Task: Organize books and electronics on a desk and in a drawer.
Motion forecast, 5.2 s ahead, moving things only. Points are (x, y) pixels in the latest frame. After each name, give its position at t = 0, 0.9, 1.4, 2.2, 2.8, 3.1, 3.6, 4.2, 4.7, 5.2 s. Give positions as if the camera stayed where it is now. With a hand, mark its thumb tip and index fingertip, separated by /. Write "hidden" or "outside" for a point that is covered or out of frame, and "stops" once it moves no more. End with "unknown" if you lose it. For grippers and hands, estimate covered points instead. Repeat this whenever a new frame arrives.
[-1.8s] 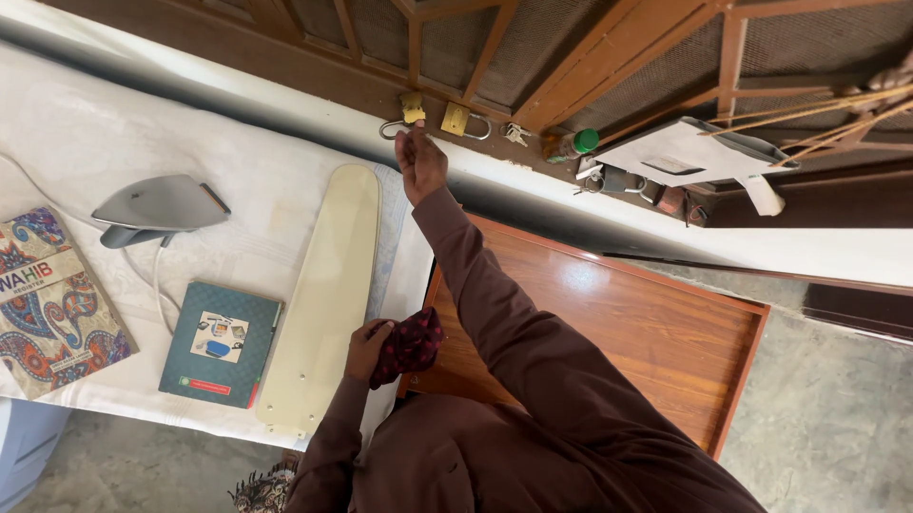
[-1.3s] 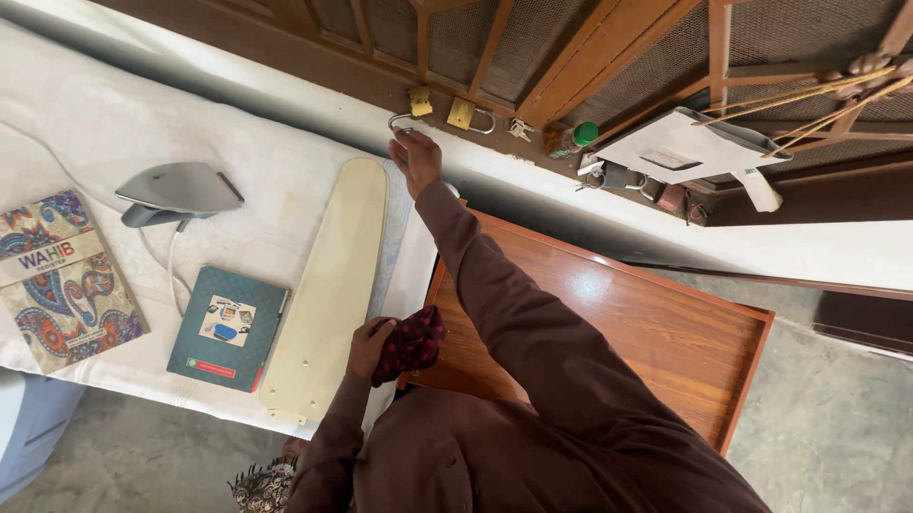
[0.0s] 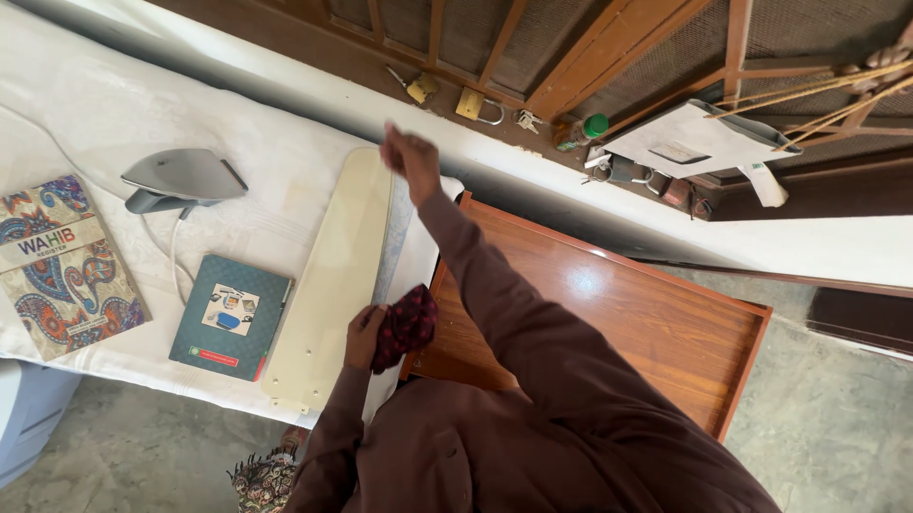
maroon polka-dot cloth: (407, 326) (483, 288) (356, 338) (384, 350) (436, 259) (401, 352) (397, 359) (403, 331) (439, 255) (430, 350)
teal textbook: (233, 316) (233, 316) (233, 316) (233, 316) (233, 316) (233, 316) (233, 316) (233, 316) (233, 316) (269, 350)
left hand: (384, 307)/(391, 309) (317, 381)/(321, 381) (323, 423)/(302, 438) (375, 440)/(311, 432) (383, 456)/(320, 444) (388, 455)/(326, 443) (389, 462)/(327, 451) (389, 460)/(327, 452) (374, 456)/(312, 447) (296, 399)/(262, 387)
right hand: (391, 127)/(389, 149) (503, 288)/(505, 262) (373, 355)/(362, 328) (391, 370)/(369, 347) (429, 276)/(418, 248) (401, 369)/(386, 348) (400, 371)/(387, 355) (399, 356)/(391, 335) (436, 272)/(439, 247) (435, 355)/(437, 334)

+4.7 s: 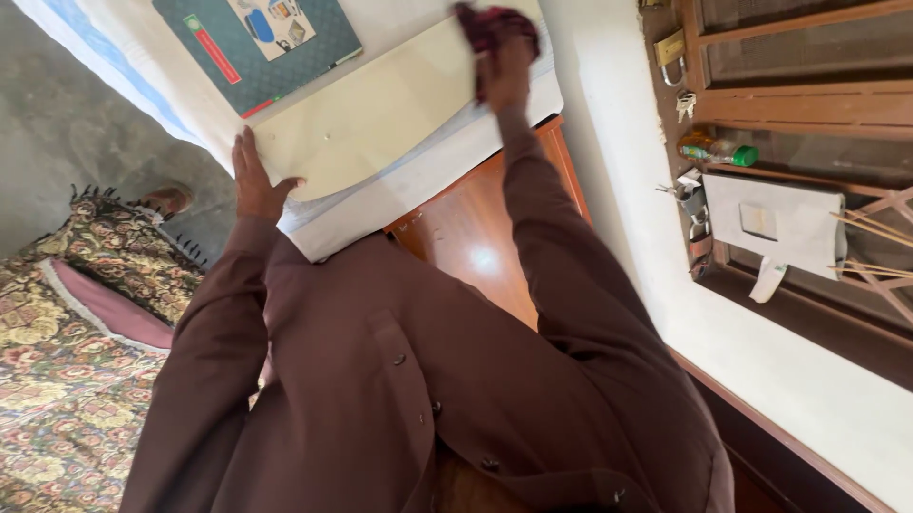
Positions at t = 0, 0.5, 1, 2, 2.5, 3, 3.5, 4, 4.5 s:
maroon polka-dot cloth: (496, 40) (428, 127) (400, 114) (371, 117) (370, 46) outside outside (351, 81) (434, 214)
teal textbook: (261, 40) outside outside outside outside outside outside outside (444, 93)
left hand: (304, 184)/(243, 127) (247, 63)/(213, 12) (234, 13)/outside outside outside outside outside outside (379, 41)/(383, 47)
right hand: (480, 56)/(503, 31) (431, 135)/(446, 116) (404, 116)/(410, 104) (375, 118)/(386, 106) (373, 55)/(391, 36) outside outside (331, 93)/(356, 65) (452, 214)/(446, 204)

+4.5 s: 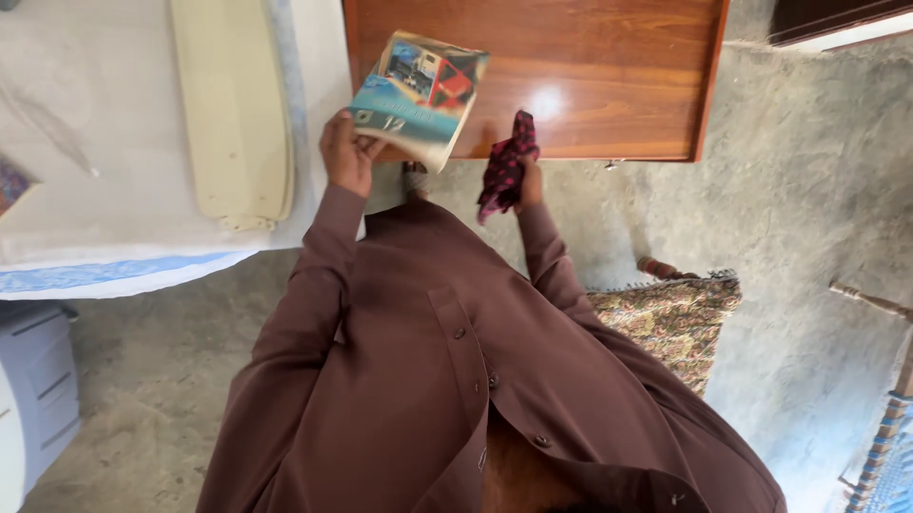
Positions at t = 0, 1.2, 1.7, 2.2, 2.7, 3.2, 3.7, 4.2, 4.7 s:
maroon polka-dot cloth: (508, 168) (450, 69) (428, 105) (402, 136) (282, 195) (450, 141) (579, 187) (571, 202) (531, 170)
teal textbook: (417, 98) (531, 34) stops
paisley WAHIB register: (13, 182) (13, 182) (13, 182) (172, 120) (247, 118) (507, 127) (543, 135) (455, 81) (455, 81)
left hand: (339, 113)/(346, 114) (240, 197)/(250, 195) (149, 185)/(104, 209) (187, 166)/(160, 168) (217, 201)/(193, 183) (446, 179)/(445, 151) (532, 141)/(526, 128) (540, 161)/(531, 158) (492, 154)/(484, 167)
right hand: (521, 153)/(507, 150) (457, 41)/(439, 48) (437, 93)/(439, 84) (411, 131)/(411, 123) (339, 209)/(306, 186) (454, 167)/(436, 159) (588, 170)/(589, 162) (586, 192)/(583, 185) (553, 153)/(554, 154)

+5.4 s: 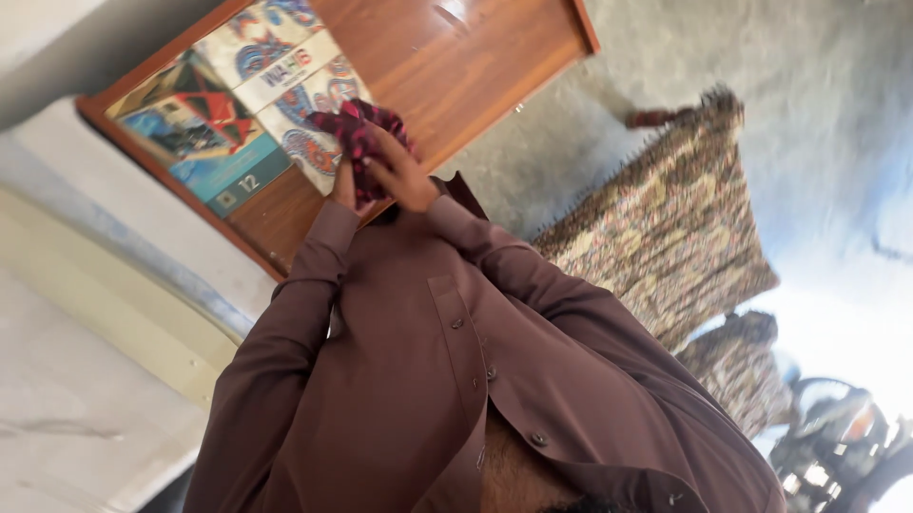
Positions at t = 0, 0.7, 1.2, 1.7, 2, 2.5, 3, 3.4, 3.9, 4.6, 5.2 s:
maroon polka-dot cloth: (364, 140) (431, 142) (427, 186) (461, 235) (458, 232) (465, 235) (461, 238) (465, 239) (461, 237) (469, 240) (453, 269)
wooden desk drawer: (528, 12) (528, 12) (528, 12) (544, 103) (559, 116) (563, 123) (562, 123) (579, 133) stops
flat black case: hidden hidden hidden hidden (533, 97) (533, 97) (533, 97) (531, 104) (550, 133) (480, 89) (480, 89)
black remote control: hidden hidden hidden hidden hidden hidden hidden hidden (534, 107) (526, 115) (519, 121)
left hand: (353, 141)/(375, 135) (420, 119)/(409, 122) (429, 179)/(400, 167) (451, 230)/(442, 228) (444, 225)/(441, 226) (452, 226)/(448, 224) (449, 231)/(445, 227) (453, 232)/(448, 228) (450, 231)/(445, 227) (457, 233)/(452, 229) (439, 264)/(434, 262)
right hand: (374, 157)/(375, 122) (489, 169)/(488, 166) (508, 132)/(505, 105) (516, 134)/(508, 119) (533, 165)/(526, 150) (540, 178)/(537, 166) (535, 183)/(531, 165) (546, 121)/(552, 125) (578, 128)/(580, 130) (509, 94)/(507, 96) (531, 125)/(525, 108)

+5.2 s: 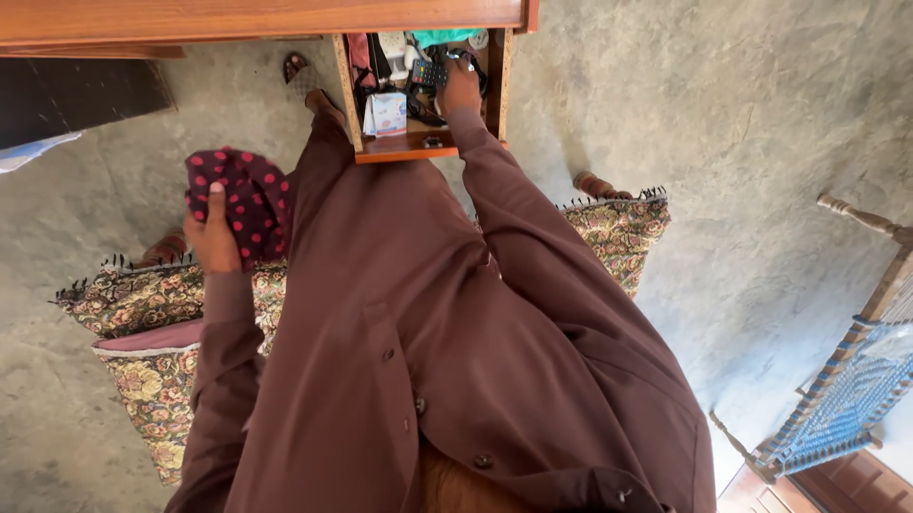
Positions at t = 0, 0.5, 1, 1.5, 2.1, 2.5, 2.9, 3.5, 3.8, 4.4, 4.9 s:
maroon polka-dot cloth: (240, 204) (253, 203) (270, 194) (276, 195) (246, 211) (244, 213) (244, 209) (273, 184) (301, 170) (301, 177) (298, 181)
black remote control: (431, 73) (444, 82) (526, 30) (509, 18) (489, 3) (489, 3) (489, 3) (489, 3) (489, 3) hidden hidden
white remote control: (391, 46) (391, 46) (391, 46) (391, 46) (391, 46) (402, 50) (401, 56) (426, 79) (462, 87) (478, 16) hidden
left hand: (214, 187)/(218, 184) (232, 184)/(235, 182) (250, 176)/(255, 172) (254, 178)/(260, 175) (224, 194)/(228, 191) (218, 195)/(222, 195) (219, 190)/(223, 188) (253, 164)/(256, 162) (284, 150)/(287, 147) (283, 159)/(286, 152) (279, 163)/(282, 159)
right hand: (445, 87)/(446, 62) (452, 88)/(450, 79) (515, 16)/(538, 22) (488, 19)/(510, 9) (409, 73)/(414, 62) (420, 77)/(427, 73) (405, 77)/(420, 73) (438, 108)/(440, 94) (468, 108)/(473, 91) (482, 0)/outside outside

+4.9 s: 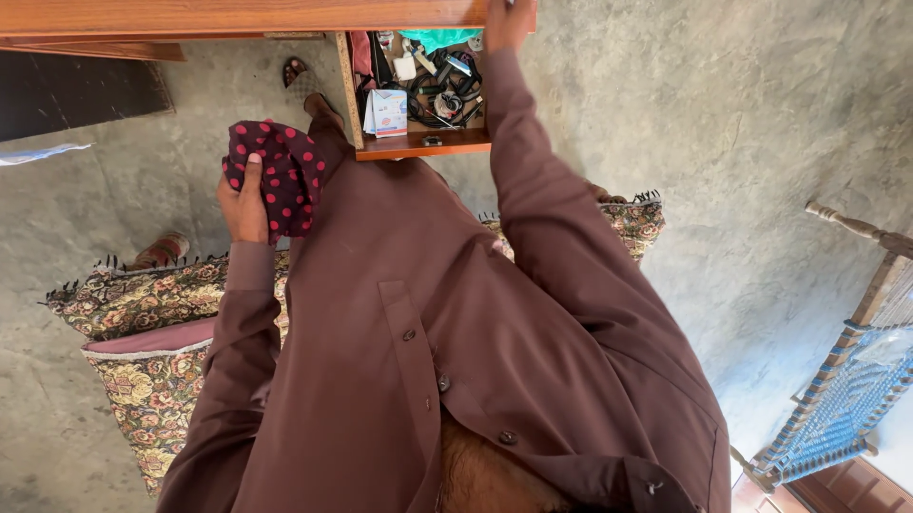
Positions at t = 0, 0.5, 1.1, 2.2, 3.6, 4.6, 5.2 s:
maroon polka-dot cloth: (274, 175) (275, 177) (260, 190) (269, 186) (253, 213) (259, 220) (266, 211)
green plastic bag: (439, 38) (439, 38) (401, 42) (437, 57) (493, 61) stops
left hand: (254, 156)/(257, 153) (254, 158)/(258, 154) (240, 170)/(244, 168) (247, 167)/(252, 165) (231, 195)/(235, 197) (236, 203)/(239, 206) (231, 187)/(242, 192)
right hand: outside (445, 102)/(446, 94) (394, 89)/(394, 70) (422, 100)/(428, 67) (421, 70)/(434, 57) (425, 65)/(435, 59) (427, 62)/(432, 53)

